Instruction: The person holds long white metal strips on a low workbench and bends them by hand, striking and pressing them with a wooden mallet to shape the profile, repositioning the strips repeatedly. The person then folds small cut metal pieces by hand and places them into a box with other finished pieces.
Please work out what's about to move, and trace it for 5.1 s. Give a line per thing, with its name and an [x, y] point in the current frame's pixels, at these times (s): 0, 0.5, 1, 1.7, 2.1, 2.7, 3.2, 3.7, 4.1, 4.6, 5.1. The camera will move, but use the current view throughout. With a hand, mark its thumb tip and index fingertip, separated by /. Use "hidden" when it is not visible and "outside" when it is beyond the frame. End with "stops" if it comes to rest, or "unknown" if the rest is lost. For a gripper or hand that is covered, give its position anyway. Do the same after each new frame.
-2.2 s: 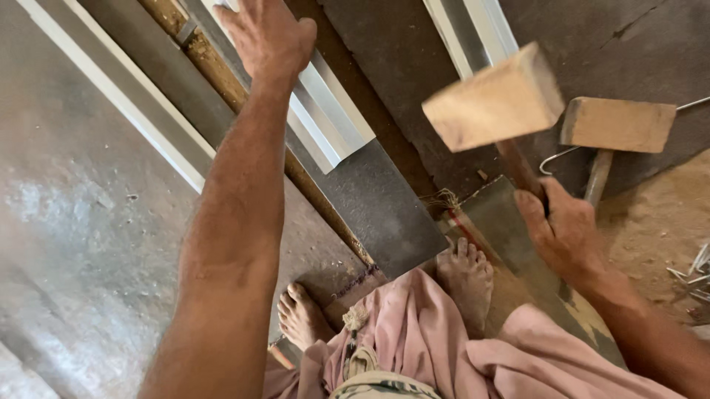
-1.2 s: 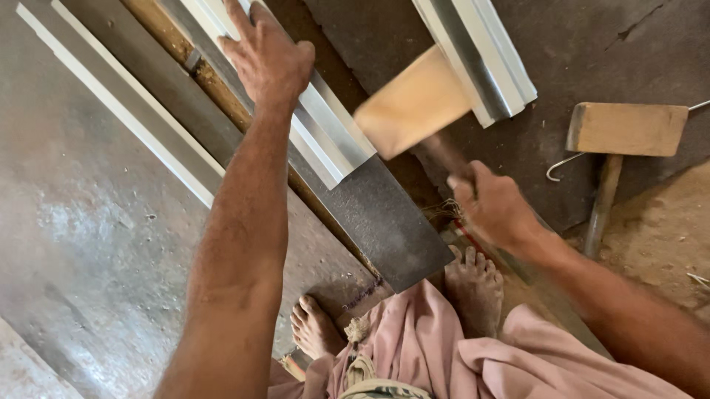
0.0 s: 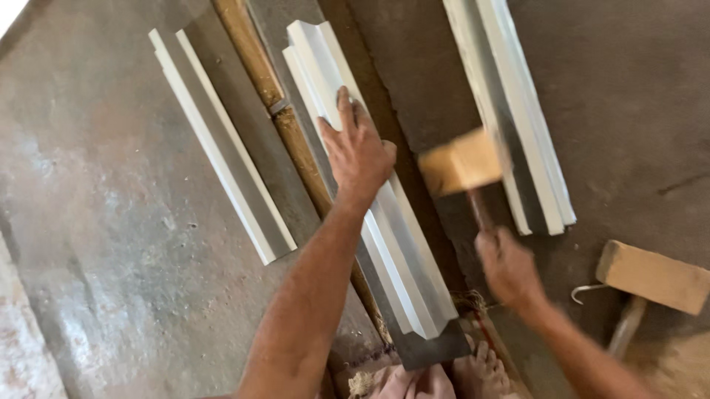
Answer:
light wooden mallet: [460, 163] outside [370, 28] [445, 62] [487, 105] [547, 164] [521, 204] [650, 245] [608, 231] [563, 239] [549, 238]
long white metal strip: [368, 183] [367, 184] [366, 181] [365, 176] [365, 178] [363, 171] [361, 169] [365, 166] [344, 163] [362, 167] [359, 163]
left hand: [379, 147]/[349, 102] [376, 149]/[351, 102] [385, 148]/[351, 104] [344, 128]/[326, 97] [345, 127]/[327, 96] [341, 123]/[324, 92] [336, 120]/[319, 90] [369, 162]/[365, 127] [362, 223]/[388, 208] [377, 149]/[356, 92] [369, 144]/[347, 93]
right hand: [479, 237]/[484, 242] [395, 55]/[402, 67] [405, 91]/[421, 99] [448, 152]/[457, 157] [468, 192]/[474, 193] [494, 253]/[499, 248] [512, 305]/[523, 301] [580, 323]/[570, 333] [566, 320]/[563, 322] [546, 327]/[550, 335] [544, 331]/[551, 333]

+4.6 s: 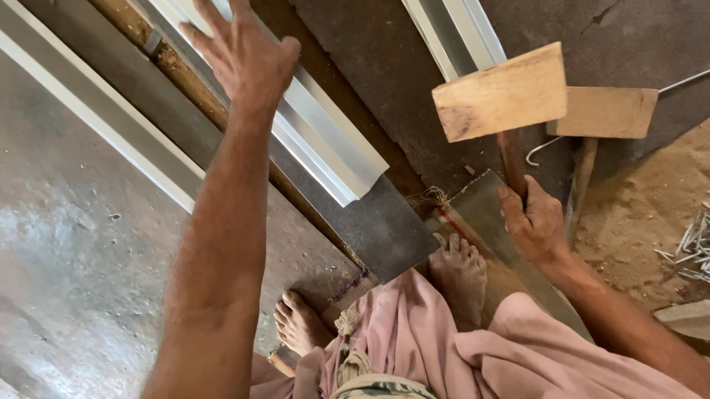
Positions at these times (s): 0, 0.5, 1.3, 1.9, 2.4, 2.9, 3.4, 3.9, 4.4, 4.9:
light wooden mallet: [501, 93] [485, 91] [429, 62] [408, 76] outside outside outside outside [401, 3] [424, 33]
long white metal strip: [272, 80] [268, 78] [282, 91] [275, 74] [270, 72] [268, 73] [274, 77] [269, 74] [275, 81] [277, 82]
left hand: [280, 51]/outside [271, 51]/outside [311, 83]/[266, 30] [284, 39]/outside [282, 42]/outside [279, 43]/outside [238, 14]/outside [230, 25]/outside [225, 21]/outside [220, 20]/outside
right hand: [503, 188]/[509, 196] [500, 189]/[508, 191] [419, 189]/[445, 179] [411, 170]/[430, 159] outside outside outside [367, 61]/[387, 62] [416, 116]/[430, 115] [452, 154]/[467, 145]

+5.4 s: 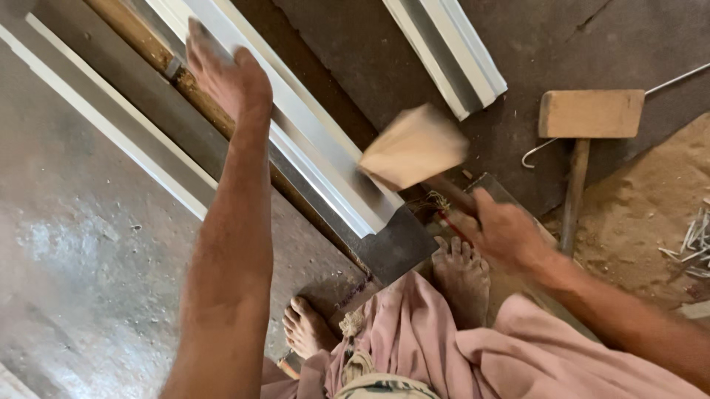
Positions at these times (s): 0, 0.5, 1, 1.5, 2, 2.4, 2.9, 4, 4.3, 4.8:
light wooden mallet: [413, 149] [465, 158] [465, 158] [465, 158] [472, 160] [467, 173] [369, 228] [464, 130] [481, 108] [409, 135]
long white metal strip: [277, 98] [207, 105] outside outside stops
long white metal strip: [109, 120] [109, 120] [109, 120] [134, 136] [179, 122] [265, 99] [246, 66] [285, 103] [286, 100] [261, 73]
left hand: [236, 57]/[186, 25] [199, 77]/[87, 69] [198, 33]/outside [209, 159]/[139, 158] [182, 116]/[124, 97] [299, 102]/[253, 51] [297, 51]/[229, 15] [301, 84]/[258, 33] [300, 82]/[256, 33] [308, 77]/[262, 28]
right hand: [463, 212]/[481, 207] [402, 245]/[429, 178] [450, 64]/outside [501, 139]/[520, 112] [501, 212]/[524, 199] [511, 215]/[525, 204] [423, 213]/[435, 188] [497, 199]/[510, 199] [484, 196]/[489, 199] [452, 190]/[456, 189]

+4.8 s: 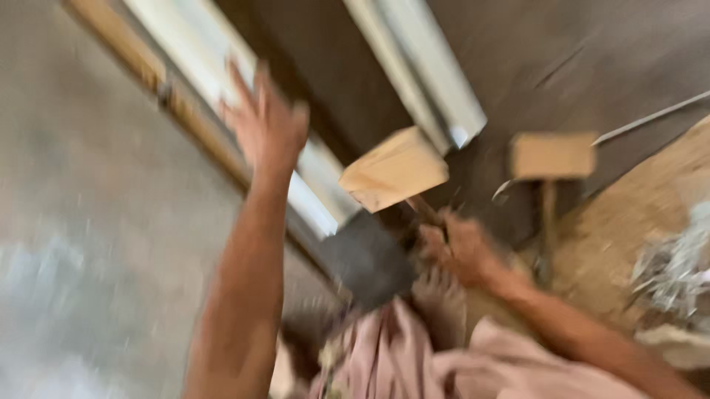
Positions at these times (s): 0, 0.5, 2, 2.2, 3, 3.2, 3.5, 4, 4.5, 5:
light wooden mallet: [394, 170] [379, 127] outside outside outside [304, 1] [361, 27] [361, 68] [375, 126] [463, 134]
long white metal strip: [255, 105] [275, 131] [263, 126] [263, 127] [263, 130] stops
left hand: [301, 111]/[259, 64] [323, 132]/[275, 94] [262, 84]/[212, 29] [266, 83]/[212, 29] [215, 61]/[178, 35] [215, 60]/[178, 35] [212, 60]/[174, 33] [209, 60]/[173, 34] [205, 58]/[173, 35] [199, 53]/[175, 39]
right hand: [433, 223]/[436, 222] [371, 214]/[394, 196] outside outside [317, 58]/[335, 62] [334, 73]/[348, 78] [357, 105]/[371, 107] [388, 153]/[398, 148] [415, 187]/[426, 184] [452, 223]/[465, 223]

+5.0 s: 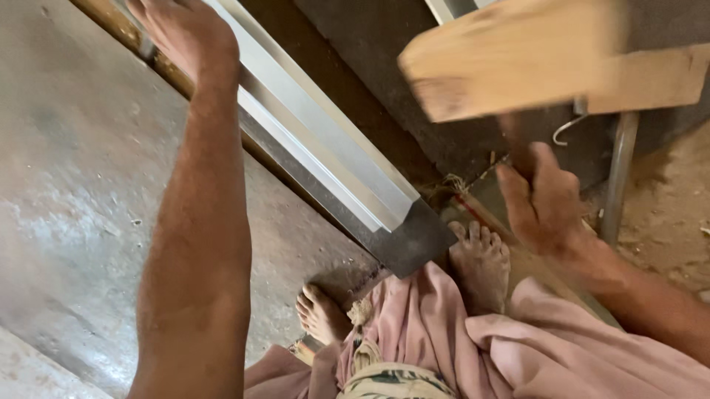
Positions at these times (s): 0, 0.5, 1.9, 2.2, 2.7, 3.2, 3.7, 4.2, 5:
light wooden mallet: [510, 58] [362, 27] [483, 96] [464, 105] [438, 149] [478, 56] [408, 57] outside outside
long white metal strip: [266, 80] [264, 84] [276, 90] [285, 100] [283, 98] [280, 93] [263, 72] [271, 76] [265, 75]
left hand: outside [190, 2]/outside [284, 62]/outside [289, 69]/[244, 10] [282, 65]/[235, 5] [293, 75]/[254, 16] [255, 8]/outside [251, 16]/outside [255, 7]/outside
right hand: [492, 176]/[508, 174] [422, 122]/[445, 112] [510, 187]/[522, 187] [502, 193]/[515, 191] [505, 205]/[519, 192] [470, 176]/[486, 166] [412, 174]/[447, 138] outside outside

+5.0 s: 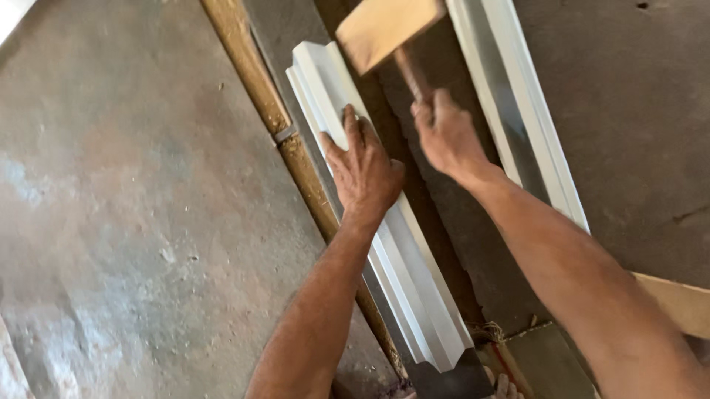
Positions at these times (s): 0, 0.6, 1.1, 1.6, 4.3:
light wooden mallet: [388, 29] [416, 79] [459, 134] [517, 176] outside
long white metal strip: [377, 206] [375, 202] [374, 206] [375, 205] [535, 158]
left hand: [390, 163]/[356, 116] [346, 140]/[326, 113] [344, 136]/[324, 109] [339, 130]/[321, 105] unknown
right hand: [422, 96]/[440, 91] [445, 165]/[457, 162] [473, 221]/[484, 218] [501, 278]/[511, 275] outside

